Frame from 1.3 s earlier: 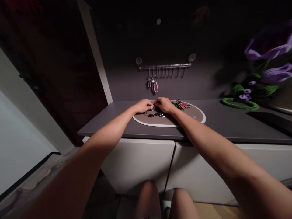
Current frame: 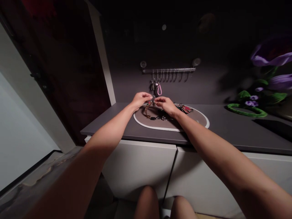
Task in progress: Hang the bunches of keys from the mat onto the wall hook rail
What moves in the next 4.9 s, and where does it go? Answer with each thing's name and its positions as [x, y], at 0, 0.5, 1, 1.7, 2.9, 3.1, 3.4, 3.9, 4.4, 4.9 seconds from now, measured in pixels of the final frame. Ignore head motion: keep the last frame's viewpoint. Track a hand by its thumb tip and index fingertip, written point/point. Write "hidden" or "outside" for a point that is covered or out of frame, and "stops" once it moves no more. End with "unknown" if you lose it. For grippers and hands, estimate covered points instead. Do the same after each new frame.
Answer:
keys with tan patterned strap: [149, 108] [151, 107] [152, 106] [158, 91] stops
left hand: [153, 97]/[152, 97] [154, 97]/[152, 96] [155, 95]/[154, 95] [153, 98]/[153, 102] [152, 98]/[153, 101] [152, 98]/[153, 101] [152, 99]/[153, 100] [158, 101]/[162, 102] [158, 109]/[163, 110] [157, 108]/[158, 109]
right hand: [155, 103]/[154, 101] [155, 99]/[155, 99] [157, 97]/[158, 98] [164, 82]/[165, 83] [162, 81]/[163, 83] [162, 82]/[163, 84] [163, 86]/[163, 86] [167, 94]/[166, 94] [167, 105]/[163, 105] [166, 105]/[163, 105]

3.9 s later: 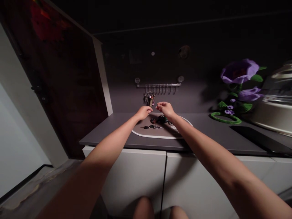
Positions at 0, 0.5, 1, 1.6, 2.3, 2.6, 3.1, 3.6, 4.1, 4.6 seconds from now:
small dark key bunch: [153, 121] [153, 121] [153, 120] [152, 115] [154, 115] [154, 113] [158, 111] [157, 97] stops
left hand: [150, 111]/[153, 112] [150, 118]/[155, 119] [150, 118]/[151, 119] [152, 111]/[151, 111] [154, 111]/[152, 111] [154, 110]/[153, 110] [152, 113]/[153, 116] stops
right hand: [158, 106]/[156, 105] [158, 115]/[155, 115] [157, 115]/[155, 115] [155, 113]/[153, 112] [154, 112]/[154, 113] [156, 111]/[155, 112] [160, 107]/[160, 108] [159, 93]/[159, 93] [157, 90]/[156, 91] [158, 93]/[157, 93]

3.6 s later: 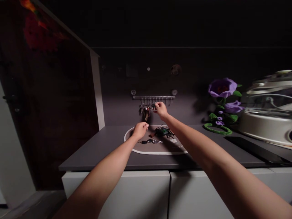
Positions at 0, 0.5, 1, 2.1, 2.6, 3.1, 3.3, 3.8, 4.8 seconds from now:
black-headed key bunch: [146, 142] [146, 142] [146, 142] [146, 142] [148, 141] [148, 140] [148, 139] [149, 133] [155, 130]
left hand: [148, 126]/[149, 128] [147, 125]/[148, 128] [147, 125]/[148, 127] [151, 135]/[149, 134] [148, 143]/[148, 140] [149, 139]/[148, 138] [150, 135]/[148, 135] [150, 128]/[148, 127] [150, 128]/[148, 129]
right hand: [156, 104]/[156, 105] [153, 102]/[152, 103] [153, 104]/[152, 105] [155, 125]/[153, 125] [154, 132]/[153, 133] [154, 131]/[153, 132] [154, 131]/[152, 132] [151, 131]/[149, 130] [155, 124]/[155, 126]

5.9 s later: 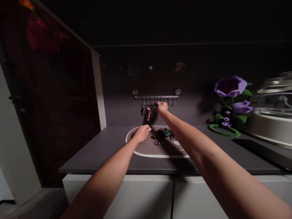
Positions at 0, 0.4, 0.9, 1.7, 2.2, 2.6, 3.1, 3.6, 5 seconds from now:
silver keys on a ring: [158, 144] [158, 144] [158, 144] [158, 144] [157, 143] [155, 140] [154, 137] [155, 137] [161, 113]
left hand: [150, 129]/[150, 133] [150, 128]/[150, 132] [150, 128]/[150, 128] [157, 141]/[158, 139] [155, 141]/[157, 142] [155, 138]/[154, 139] [153, 132]/[152, 132] [155, 133]/[153, 132] [155, 120]/[156, 124]
right hand: [157, 102]/[156, 104] [158, 105]/[156, 106] [158, 109]/[157, 110] [162, 135]/[161, 138] [161, 136]/[159, 138] [159, 137]/[157, 137] [158, 137]/[155, 134] [157, 136]/[157, 136] [161, 109]/[163, 111]

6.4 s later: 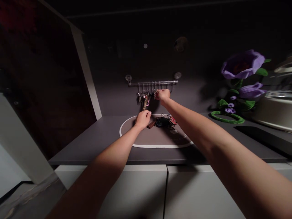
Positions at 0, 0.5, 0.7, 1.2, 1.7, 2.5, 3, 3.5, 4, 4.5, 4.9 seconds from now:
black key with brown strap and cord: [152, 124] [152, 124] [152, 124] [152, 124] [152, 124] [152, 124] [152, 124] [152, 124] [159, 125] [148, 123] [144, 122]
left hand: [151, 112]/[151, 117] [151, 113]/[151, 117] [151, 113]/[152, 117] [152, 113]/[152, 117] [152, 114]/[153, 117] [153, 116]/[154, 117] [155, 121]/[156, 123] [157, 126]/[157, 125] [156, 126]/[156, 125] [145, 120]/[144, 121] [136, 116]/[137, 117]

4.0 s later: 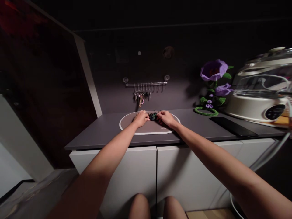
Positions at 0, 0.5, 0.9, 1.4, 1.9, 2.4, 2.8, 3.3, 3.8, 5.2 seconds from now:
black key with brown strap and cord: [150, 116] [142, 115] [139, 115] [138, 114] [138, 111] [141, 110] [140, 110] [141, 110] [145, 103] [149, 99]
left hand: [149, 119]/[150, 119] [140, 115]/[140, 116] [133, 112]/[134, 113] [131, 108]/[133, 109] [132, 105]/[133, 105] [134, 104]/[134, 104] [134, 104]/[134, 104] [134, 103]/[134, 103] [135, 103]/[135, 104] [144, 109]/[144, 111]
right hand: [157, 115]/[157, 117] [157, 114]/[158, 116] [159, 113]/[159, 114] [158, 112]/[158, 112] [156, 108]/[156, 108] [146, 104]/[146, 105] [143, 107]/[144, 108] [143, 108]/[144, 108] [151, 100]/[151, 100] [151, 93]/[153, 96]

